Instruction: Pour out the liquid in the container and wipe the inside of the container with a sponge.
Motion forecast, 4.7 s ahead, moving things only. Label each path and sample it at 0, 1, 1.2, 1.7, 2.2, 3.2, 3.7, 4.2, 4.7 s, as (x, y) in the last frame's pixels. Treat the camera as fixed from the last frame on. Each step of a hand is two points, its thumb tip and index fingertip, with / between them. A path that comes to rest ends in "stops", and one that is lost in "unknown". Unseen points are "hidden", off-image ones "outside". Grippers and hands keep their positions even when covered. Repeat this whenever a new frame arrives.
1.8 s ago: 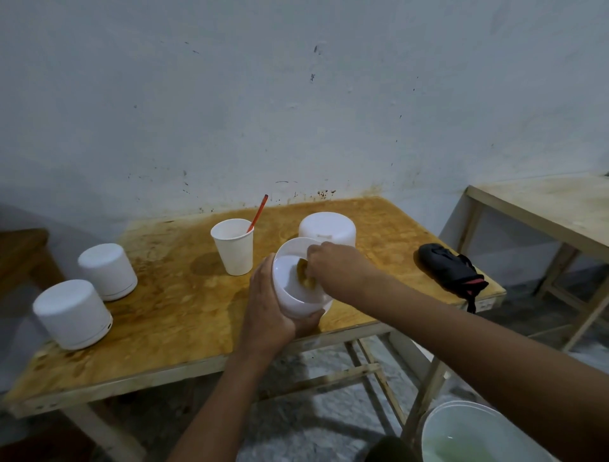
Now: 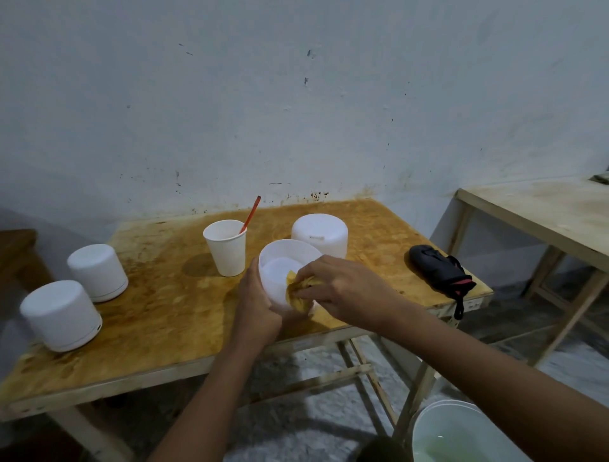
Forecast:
white open container tub: (284, 272) (289, 286) (290, 279) (291, 277) (291, 283) (290, 277) stops
yellow cleaning cloth: (298, 291) (262, 250) (277, 241) (314, 278) (274, 269) (291, 285) (303, 281) (281, 272) (304, 264)
left hand: (307, 302)/(264, 251) (314, 300)/(270, 258) (316, 304)/(266, 251) (317, 309)/(268, 253) stops
right hand: (314, 307)/(295, 303) (272, 251)/(256, 251) (293, 238)/(274, 241) (315, 263)/(304, 262) (287, 269)/(270, 273) (305, 274)/(288, 281) (314, 274)/(307, 274) (279, 270)/(272, 271) (320, 254)/(303, 258)

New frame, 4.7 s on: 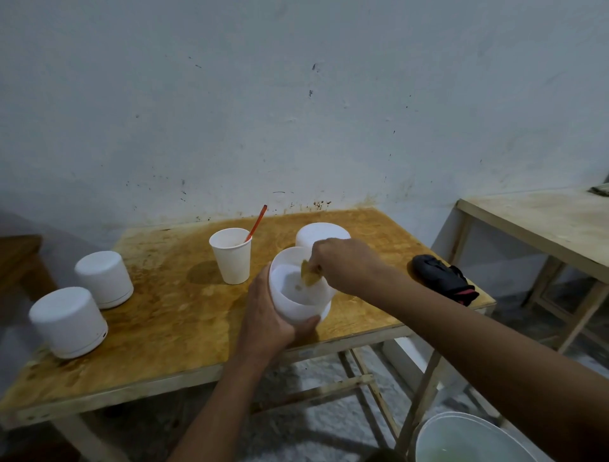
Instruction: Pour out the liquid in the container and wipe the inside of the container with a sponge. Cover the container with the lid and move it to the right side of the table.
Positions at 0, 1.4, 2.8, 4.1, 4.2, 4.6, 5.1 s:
white open container tub: (299, 287) (289, 283) (293, 282) (296, 310) (294, 317) hidden hidden
large white rounded lid: (323, 235) (323, 235) (323, 235) (294, 264) (291, 273) (292, 282) (290, 283)
yellow cleaning cloth: (309, 272) (337, 259) (383, 280) stops
left hand: (324, 319)/(276, 260) (315, 310)/(269, 265) (320, 302)/(266, 264) (270, 275)/(237, 260) (258, 273)/(239, 261) (259, 272)/(257, 260) (264, 270)/(258, 258)
right hand: (326, 263)/(309, 267) (340, 251)/(336, 239) (332, 240)/(345, 223) (297, 277)/(310, 228) (293, 291)/(304, 238) (292, 303)/(305, 250) (297, 271)/(304, 258)

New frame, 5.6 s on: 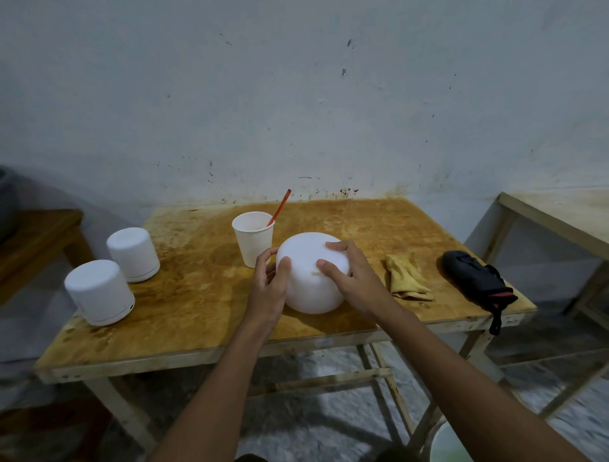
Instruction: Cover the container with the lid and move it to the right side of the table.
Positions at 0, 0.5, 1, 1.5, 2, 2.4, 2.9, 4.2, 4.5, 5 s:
large white rounded lid: (311, 271) (313, 271) (317, 269) (339, 265) (345, 264) (382, 215) stops
left hand: (285, 256)/(279, 245) (289, 255)/(281, 250) (289, 255)/(284, 248) (312, 241)/(310, 253) (316, 237)/(315, 249) (343, 275)/(319, 258) (342, 278)/(318, 258) (334, 280)/(317, 259) (313, 273)/(309, 259) (151, 263)/(92, 248)
right hand: (318, 260)/(326, 244) (330, 243)/(330, 259) (335, 245)/(334, 253) (356, 244)/(351, 250) (362, 243)/(358, 250) (394, 193)/(397, 209) (394, 192)/(407, 218) (341, 248)/(342, 234) (329, 273)/(332, 269) (234, 300)/(246, 289)

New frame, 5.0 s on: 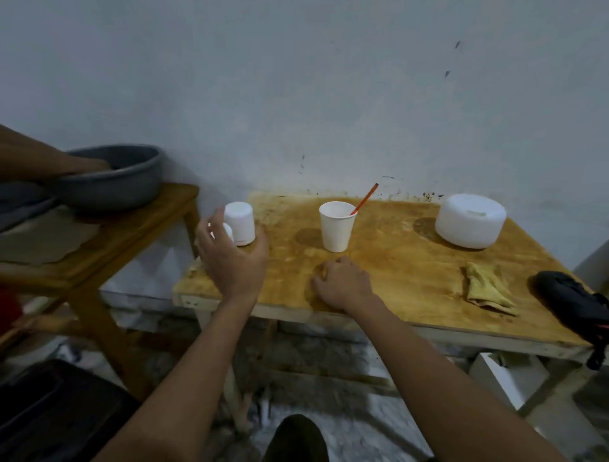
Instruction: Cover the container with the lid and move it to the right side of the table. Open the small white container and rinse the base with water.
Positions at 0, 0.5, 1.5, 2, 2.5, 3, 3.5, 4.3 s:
small white cylindrical container cover: (223, 234) (216, 242) (365, 256) (370, 260) (370, 261) (378, 239) (413, 244) (412, 250)
left hand: (259, 229)/(223, 210) (242, 258)/(198, 239) (372, 282)/(354, 247) (371, 290)/(360, 251) (370, 293)/(361, 254) (380, 289)/(362, 257) stops
right hand: (313, 274)/(323, 268) (309, 276)/(321, 267) (358, 254)/(377, 232) (364, 268)/(383, 234) (364, 267)/(383, 234) (375, 239)/(394, 217) (406, 242)/(434, 224) (412, 249)/(428, 238)

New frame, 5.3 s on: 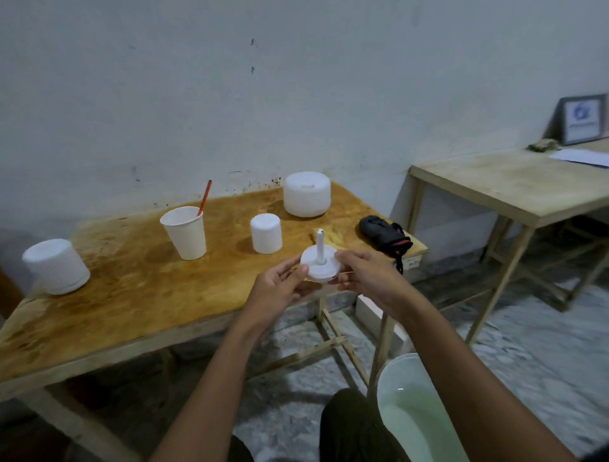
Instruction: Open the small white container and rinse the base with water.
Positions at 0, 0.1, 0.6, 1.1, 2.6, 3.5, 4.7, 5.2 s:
small white round base with stem: (321, 262) (345, 269) (434, 320) (441, 364) (436, 383) (442, 389) (428, 375) (387, 318)
left hand: (307, 268)/(305, 256) (329, 278)/(330, 265) (422, 327)/(424, 310) (418, 364)/(411, 355) (377, 404)/(372, 382) (377, 404)/(373, 382) (431, 394)/(411, 358) (398, 336)/(382, 309)
right hand: (337, 256)/(327, 260) (361, 263)/(350, 269) (455, 317)/(445, 316) (456, 368)/(451, 360) (444, 396)/(446, 379) (450, 402)/(452, 387) (440, 376)/(439, 378) (403, 314)/(398, 316)

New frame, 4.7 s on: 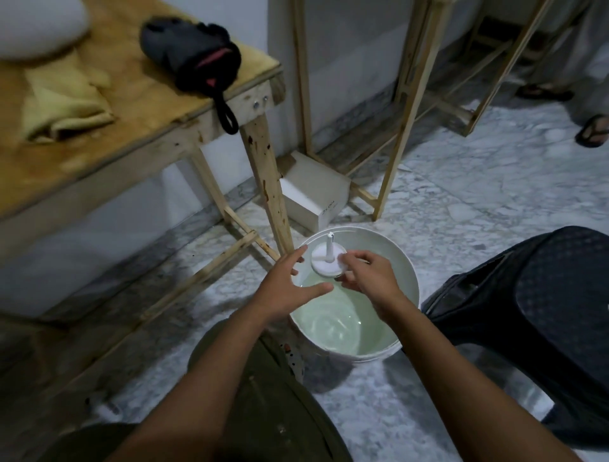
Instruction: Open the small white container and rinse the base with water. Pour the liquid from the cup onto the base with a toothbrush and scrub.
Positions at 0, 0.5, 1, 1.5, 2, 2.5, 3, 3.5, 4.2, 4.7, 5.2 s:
small white round base with stem: (329, 258) (213, 220) outside outside outside stops
left hand: (331, 284)/(307, 244) (228, 252)/(198, 207) outside outside outside outside outside outside outside outside outside
right hand: (342, 255)/(341, 257) (234, 207)/(234, 211) outside outside unknown

